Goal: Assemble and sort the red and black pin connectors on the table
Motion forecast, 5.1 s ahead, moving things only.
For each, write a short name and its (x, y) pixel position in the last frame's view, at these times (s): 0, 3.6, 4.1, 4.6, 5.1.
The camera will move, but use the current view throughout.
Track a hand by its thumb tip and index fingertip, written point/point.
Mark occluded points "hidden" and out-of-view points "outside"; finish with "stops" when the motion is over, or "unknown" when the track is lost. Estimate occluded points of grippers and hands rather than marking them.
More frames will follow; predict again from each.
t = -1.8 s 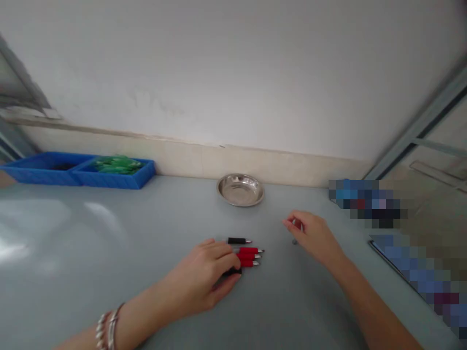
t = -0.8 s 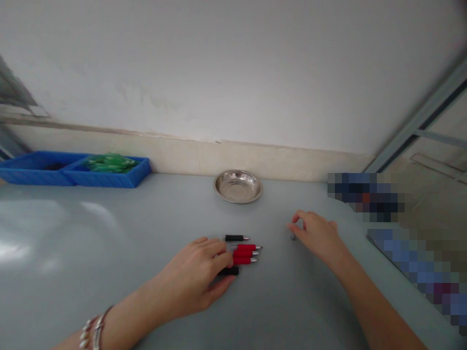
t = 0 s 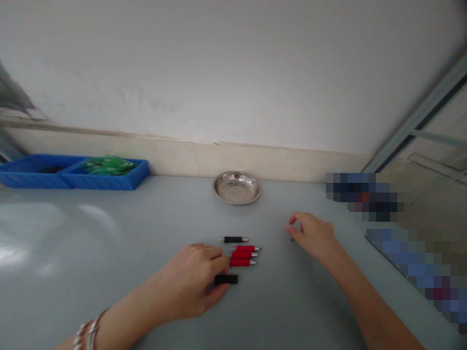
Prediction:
left hand: (224, 286)/(223, 285) (229, 288)/(230, 286) (230, 283)/(234, 280) (230, 281)/(235, 277) (230, 280)/(235, 276)

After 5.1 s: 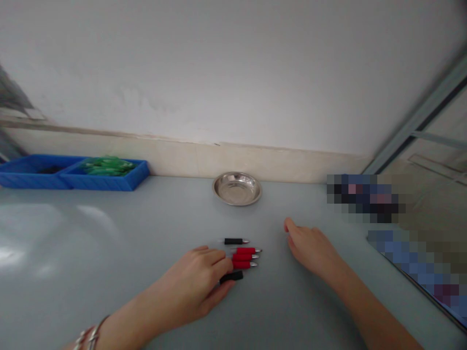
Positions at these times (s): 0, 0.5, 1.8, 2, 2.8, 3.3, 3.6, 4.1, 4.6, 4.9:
clear pen barrel with black grip: (231, 277) (229, 276) (230, 281) (230, 281) (236, 267) stops
small silver metal tip: hidden hidden (277, 230) (276, 230) (253, 261) (253, 261) (251, 258) stops
left hand: (232, 282)/(236, 278) (227, 281)/(235, 272) (225, 288)/(233, 284) (222, 290)/(227, 285) (230, 273)/(235, 271) (232, 272)/(237, 272) stops
right hand: (294, 237)/(287, 231) (293, 237)/(286, 233) (279, 237)/(271, 236) (277, 238)/(270, 237) (252, 257)/(247, 256) (250, 256)/(245, 257) (249, 261)/(244, 260) (249, 266)/(244, 262) stops

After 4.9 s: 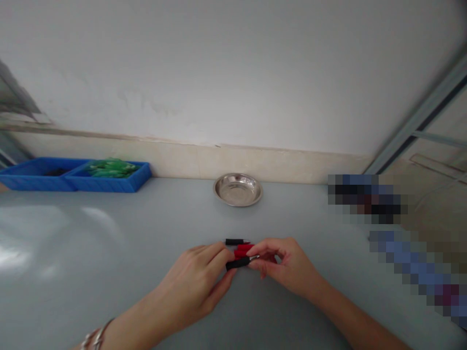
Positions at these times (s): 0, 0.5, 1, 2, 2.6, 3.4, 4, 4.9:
left hand: (233, 270)/(236, 269) (230, 265)/(238, 257) stops
right hand: (248, 265)/(245, 260) (249, 261)/(245, 257) (248, 261)/(244, 258) (248, 259)/(246, 257) (248, 267)/(251, 267) (249, 268)/(250, 261) (250, 263)/(254, 274) (247, 264)/(252, 268)

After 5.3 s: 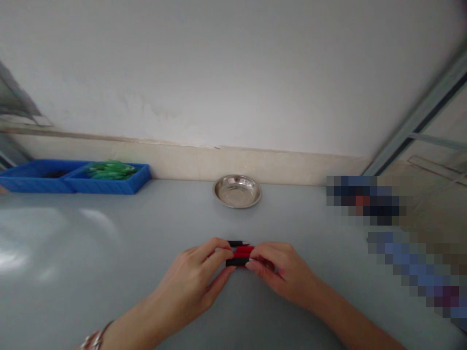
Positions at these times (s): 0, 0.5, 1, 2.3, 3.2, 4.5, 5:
clear pen barrel with black grip: (237, 262) (237, 262) (236, 261) (248, 237) stops
small silver metal tip: (252, 260) (254, 260) (252, 258) (259, 236) (258, 238) hidden hidden
left hand: (229, 268)/(237, 260) (229, 266)/(237, 258) (229, 268)/(237, 260) (225, 272)/(236, 265) (227, 275)/(235, 266) (227, 277)/(233, 271) (227, 277)/(229, 275)
right hand: (247, 264)/(249, 270) (248, 266)/(248, 267) (248, 266)/(246, 263) (260, 238)/(253, 235) (259, 239)/(253, 234) (258, 244)/(251, 239) (258, 245)/(251, 240)

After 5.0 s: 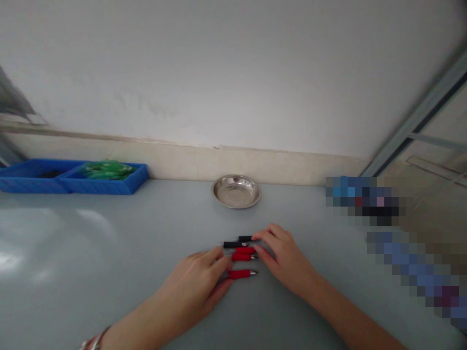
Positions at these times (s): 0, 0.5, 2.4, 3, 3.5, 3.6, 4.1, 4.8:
clear pen barrel with red grip: (239, 274) (241, 267) (240, 263) (240, 264) (240, 265) (240, 266) (240, 264) (243, 267)
left hand: (226, 279)/(228, 277) (231, 274)/(233, 273) (229, 270)/(230, 271) (228, 272)/(231, 273) (230, 272)/(231, 275) (229, 273)/(232, 276) (230, 270)/(229, 276) (233, 272)/(232, 278)
right hand: (257, 246)/(250, 241) (253, 246)/(250, 247) (369, 199)/(378, 189) (364, 198)/(374, 192) unknown

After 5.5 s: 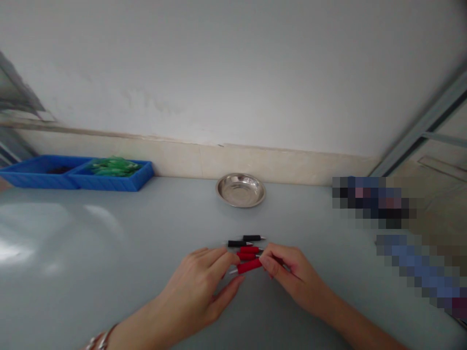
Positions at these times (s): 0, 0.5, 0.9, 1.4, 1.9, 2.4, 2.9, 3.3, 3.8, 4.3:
left hand: (240, 276)/(242, 272) (239, 275)/(242, 277) (238, 271)/(237, 276) (238, 273)/(236, 280) (237, 270)/(237, 274) (237, 269)/(237, 272) (237, 270)/(236, 275) (237, 268)/(235, 274) (236, 267)/(236, 272) (237, 265)/(237, 270)
right hand: (260, 257)/(269, 278) (258, 257)/(270, 276) (256, 251)/(270, 271) (256, 255)/(266, 274) (258, 257)/(258, 265) (256, 255)/(259, 268) (256, 256)/(262, 273) (257, 259)/(256, 264) (259, 262)/(256, 262) (256, 265)/(254, 259)

